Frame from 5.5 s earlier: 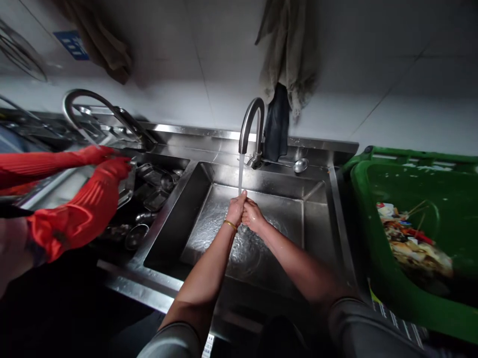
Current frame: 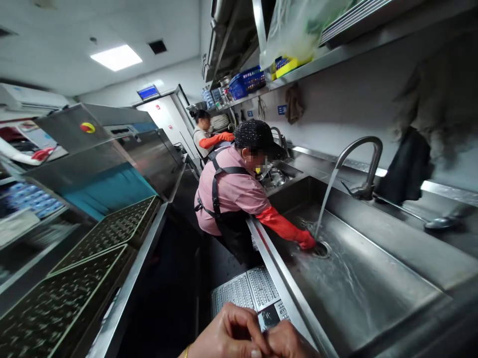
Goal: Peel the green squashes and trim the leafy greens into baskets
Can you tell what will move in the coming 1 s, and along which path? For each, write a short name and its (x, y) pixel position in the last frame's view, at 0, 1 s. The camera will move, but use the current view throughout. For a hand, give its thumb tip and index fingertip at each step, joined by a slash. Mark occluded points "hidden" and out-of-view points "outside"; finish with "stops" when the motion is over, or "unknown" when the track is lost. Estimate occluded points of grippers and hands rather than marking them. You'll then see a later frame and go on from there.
left hand: (261, 357)/(268, 354) (298, 313)/(297, 316)
right hand: outside (293, 312)/outside

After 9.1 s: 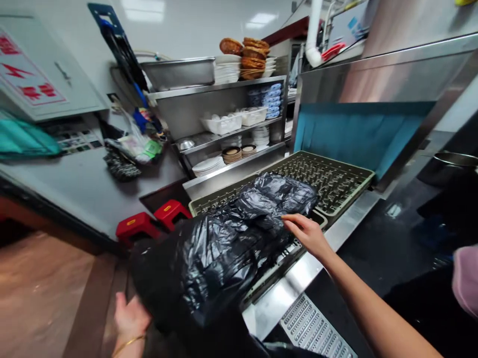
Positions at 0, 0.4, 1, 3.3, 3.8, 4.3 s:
black plastic bag: (224, 249) (213, 258) (216, 247) hidden (153, 230) (253, 229)
right hand: (285, 223)/(280, 219) (255, 218)/(250, 218) (237, 228)/(234, 228) unknown

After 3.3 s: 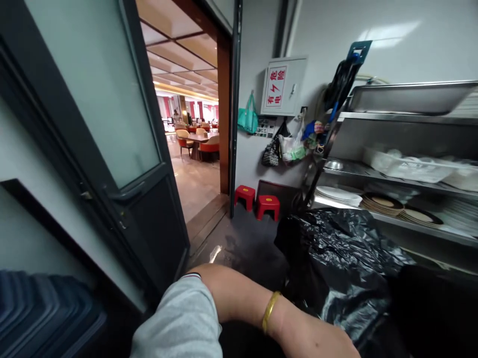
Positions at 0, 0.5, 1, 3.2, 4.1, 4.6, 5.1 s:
black plastic bag: hidden (426, 242) (397, 310) outside (361, 311) (328, 279) (382, 258)

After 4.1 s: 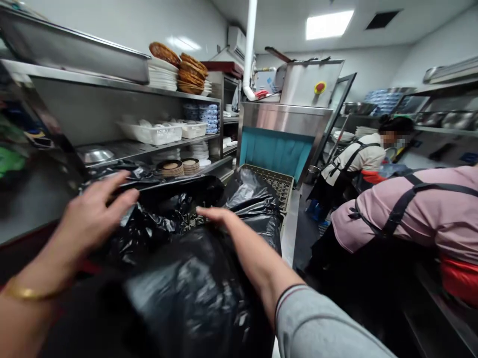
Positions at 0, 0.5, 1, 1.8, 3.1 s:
black plastic bag: (245, 270) (217, 284) (231, 235) (251, 211) (242, 226)

